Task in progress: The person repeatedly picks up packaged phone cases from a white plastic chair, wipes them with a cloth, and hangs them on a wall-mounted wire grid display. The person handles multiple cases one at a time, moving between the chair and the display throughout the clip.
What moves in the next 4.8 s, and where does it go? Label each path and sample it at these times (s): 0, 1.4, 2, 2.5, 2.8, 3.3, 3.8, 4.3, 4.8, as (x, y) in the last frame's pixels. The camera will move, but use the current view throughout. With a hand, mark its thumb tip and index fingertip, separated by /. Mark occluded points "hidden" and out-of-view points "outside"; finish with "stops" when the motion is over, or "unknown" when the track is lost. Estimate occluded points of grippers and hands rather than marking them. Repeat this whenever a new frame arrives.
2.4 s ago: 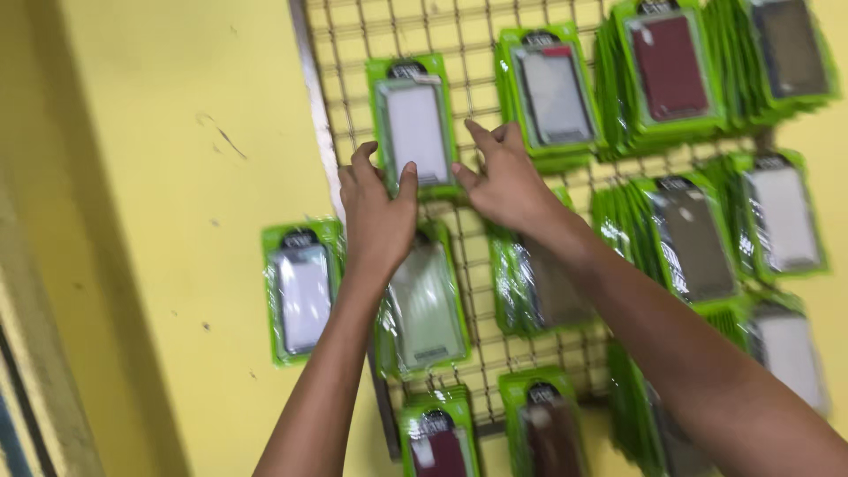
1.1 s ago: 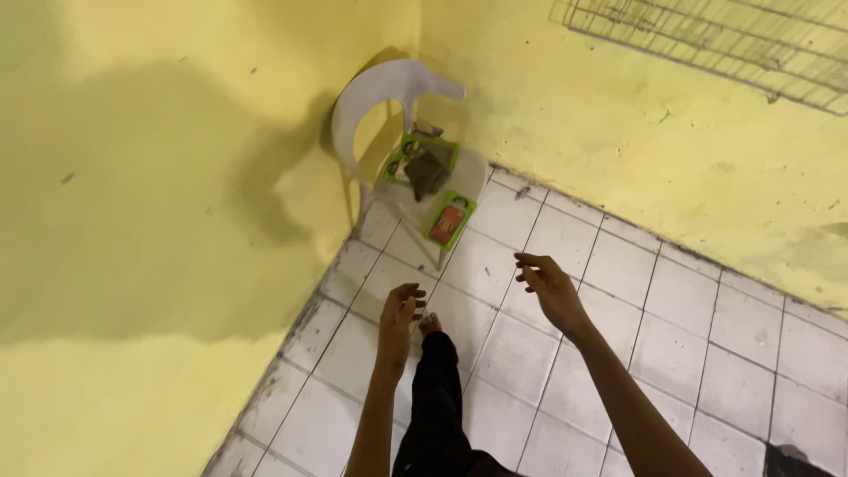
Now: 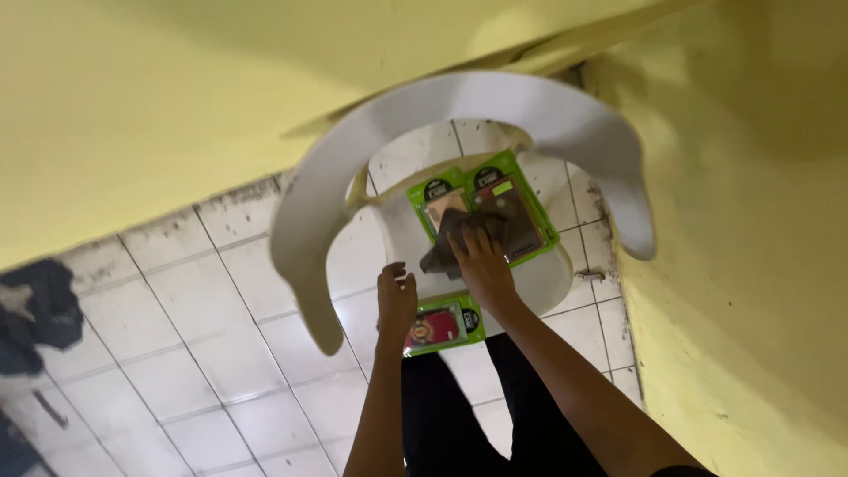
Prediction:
pink phone case in green packaging: (444, 207) (411, 415) outside outside outside outside outside (443, 443) (457, 391)
gray-brown wiping cloth: (460, 241) (412, 403) outside (399, 453) outside outside (287, 474) (420, 289) (471, 247)
left hand: (410, 278)/(402, 267) (404, 411)/(435, 389) outside outside outside outside outside (428, 420)/(437, 368) (459, 378)/(418, 348)
right hand: (467, 271)/(453, 235) (406, 456)/(396, 421) outside outside outside outside outside (435, 366)/(432, 334) (478, 267)/(484, 250)

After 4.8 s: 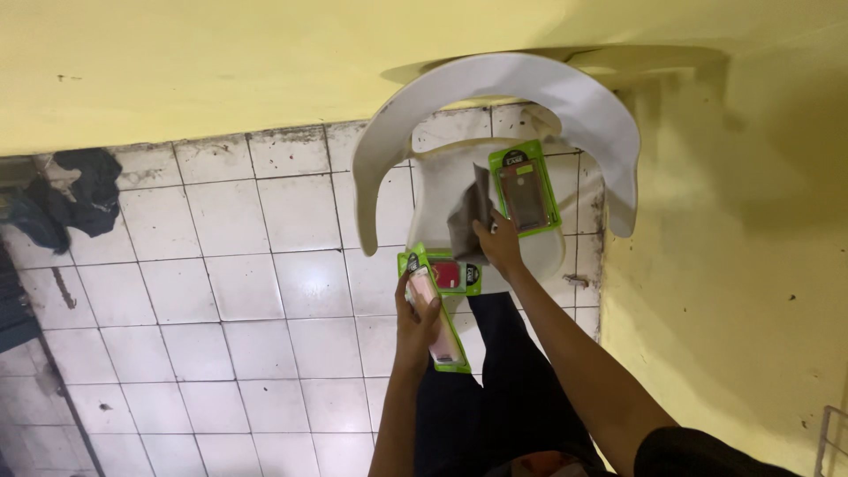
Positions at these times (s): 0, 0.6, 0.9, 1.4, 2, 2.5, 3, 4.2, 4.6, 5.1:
pink phone case in green packaging: (433, 311) (349, 299) (188, 318) (36, 354) outside outside outside outside outside hidden
gray-brown wiping cloth: (472, 219) (427, 219) stops
left hand: (437, 301)/(407, 274) (320, 338)/(256, 298) (59, 394)/(49, 378) outside outside unknown
right hand: (475, 224)/(483, 213) (328, 285)/(328, 273) (107, 356)/(106, 353) outside outside unknown

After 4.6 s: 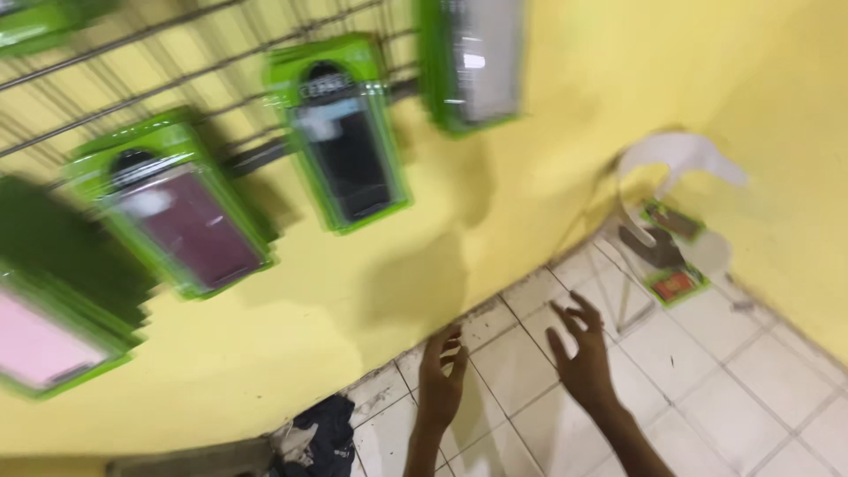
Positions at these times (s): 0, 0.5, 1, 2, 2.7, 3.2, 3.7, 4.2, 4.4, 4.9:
red-edged gray phone case in green packaging: (672, 220) (672, 220) (672, 220) (638, 199) (672, 276) (701, 248) (682, 170) (705, 209) (749, 199) (756, 216)
gray-brown wiping cloth: (652, 246) (652, 246) (652, 246) (652, 246) (624, 205) (697, 166) (795, 128) (794, 150) outside outside
left hand: (463, 346)/(456, 327) (593, 324)/(591, 310) (649, 251)/(648, 247) (663, 253)/(657, 250) (678, 286)/(664, 291) (699, 261)/(681, 259) (690, 206)/(682, 185) (694, 201)/(670, 197) (739, 181)/(736, 156) (710, 197)/(694, 167)
right hand: (550, 331)/(551, 301) (714, 328)/(716, 305) (750, 278)/(752, 263) (642, 214)/(644, 204) (625, 246)/(616, 223) (695, 198)/(684, 197) (768, 205)/(738, 186) (767, 153)/(734, 167) (828, 119)/(780, 127) (784, 173)/(741, 151)

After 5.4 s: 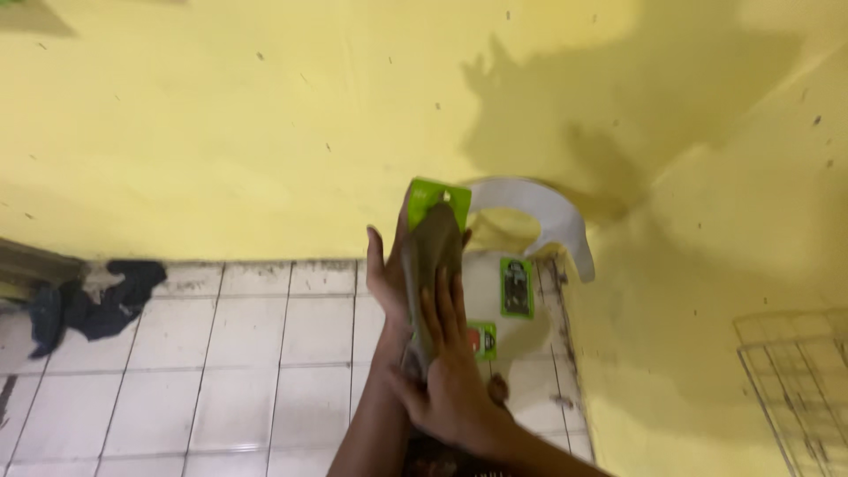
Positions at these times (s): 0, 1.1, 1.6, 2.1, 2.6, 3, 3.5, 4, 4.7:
red-edged gray phone case in green packaging: (435, 258) (452, 284) (449, 318) (266, 410) (85, 428) outside outside outside outside
gray-brown wiping cloth: (432, 278) (547, 320) (492, 272) (478, 275) stops
left hand: (366, 234)/(417, 198) (422, 283)/(424, 272) (420, 315)/(424, 304) (228, 405)/(232, 386) (66, 420)/(73, 419) outside outside outside outside
right hand: (393, 374)/(423, 302) (535, 304)/(544, 286) (492, 293)/(478, 297) (276, 355)/(276, 363) (97, 388)/(107, 389) outside outside outside outside

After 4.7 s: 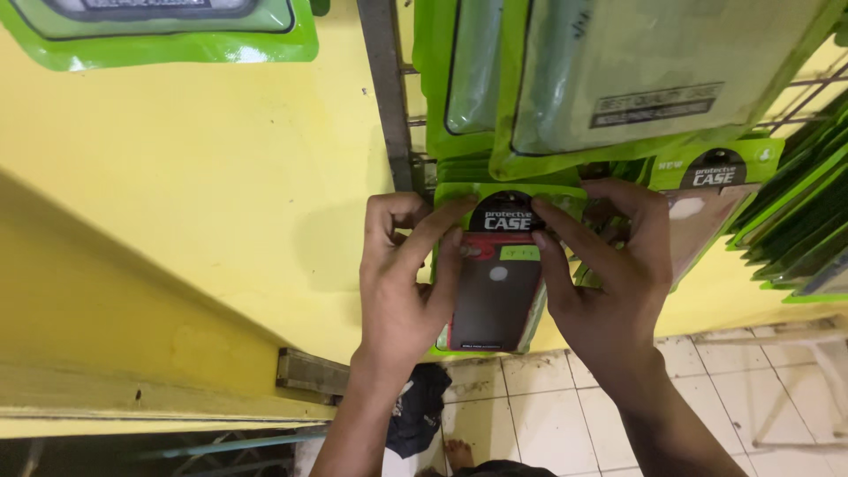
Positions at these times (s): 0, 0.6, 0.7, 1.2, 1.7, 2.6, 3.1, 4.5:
left hand: (452, 232)/(465, 197) (452, 235)/(457, 200) (452, 239)/(457, 200) (448, 243)/(442, 198) (511, 354)/(491, 297) outside outside outside
right hand: (542, 231)/(544, 200) (538, 234)/(540, 198) (540, 236)/(543, 201) (544, 236)/(545, 197) (688, 305)/(699, 270) outside outside outside

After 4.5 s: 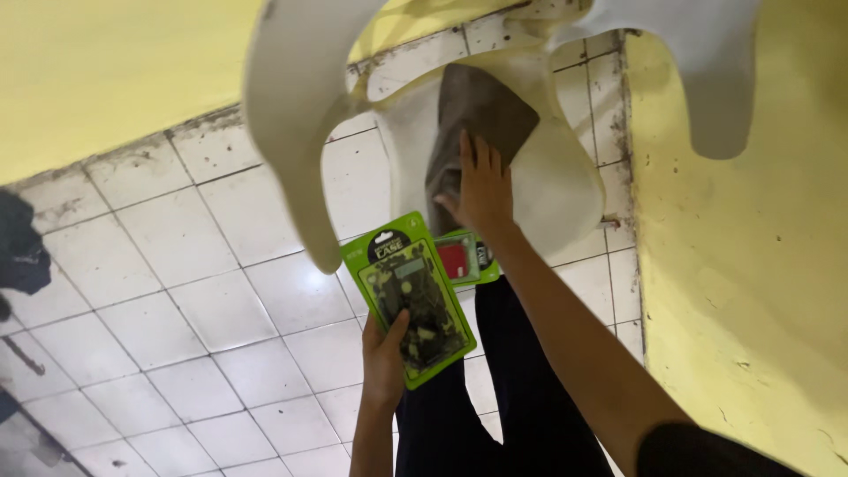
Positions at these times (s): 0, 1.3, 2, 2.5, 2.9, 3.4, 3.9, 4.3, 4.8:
camouflage phone case in green packaging: (408, 299) hidden outside (334, 397) (390, 340) (181, 469) outside outside hidden
gray-brown wiping cloth: (474, 139) (297, 443) outside (492, 196) (489, 184) (473, 159) (473, 159) hidden hidden

